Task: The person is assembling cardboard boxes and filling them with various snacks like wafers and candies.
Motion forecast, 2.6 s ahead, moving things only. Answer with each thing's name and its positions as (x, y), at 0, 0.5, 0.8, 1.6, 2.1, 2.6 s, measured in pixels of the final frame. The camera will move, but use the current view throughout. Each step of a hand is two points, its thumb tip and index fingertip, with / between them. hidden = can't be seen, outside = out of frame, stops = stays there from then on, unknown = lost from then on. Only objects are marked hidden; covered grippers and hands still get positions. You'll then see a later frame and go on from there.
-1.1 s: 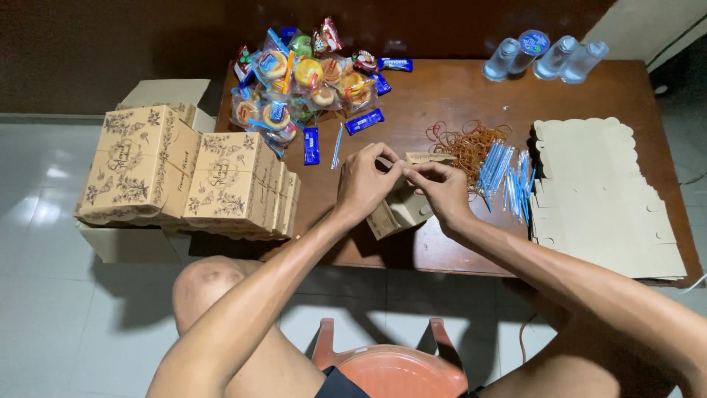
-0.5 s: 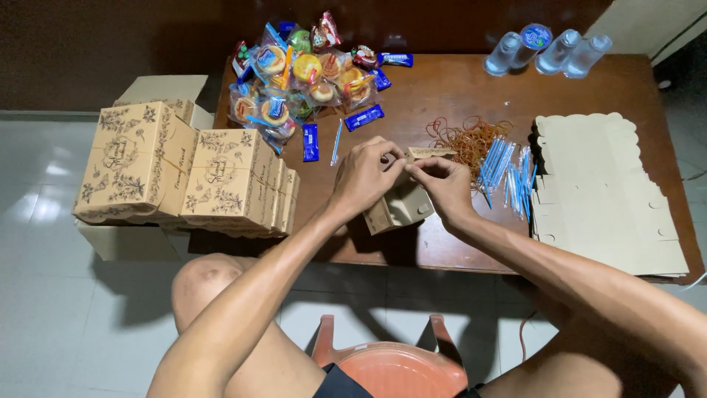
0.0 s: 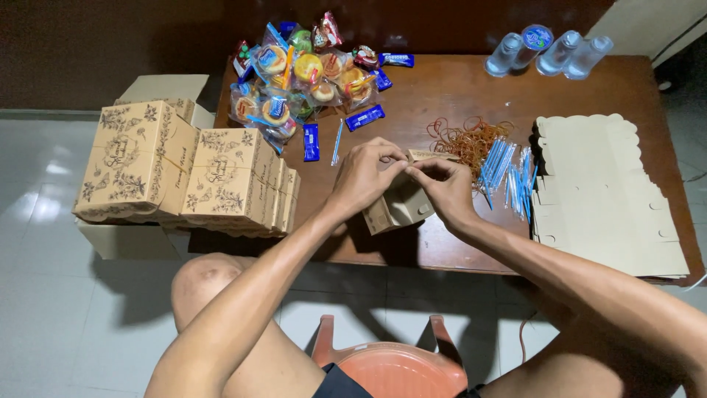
small brown cardboard snack box: (400, 195) (397, 197) (397, 197) (395, 198) (395, 198) (376, 199)
left hand: (401, 165)/(406, 162) (407, 167)/(405, 155) (406, 166)/(402, 146) (403, 177)/(404, 155) (394, 176)/(401, 152) (374, 168)/(368, 167)
right hand: (403, 169)/(407, 163) (405, 174)/(407, 165) (405, 170)/(406, 160) (410, 181)/(398, 168) (418, 181)/(410, 168) (427, 180)/(439, 155)

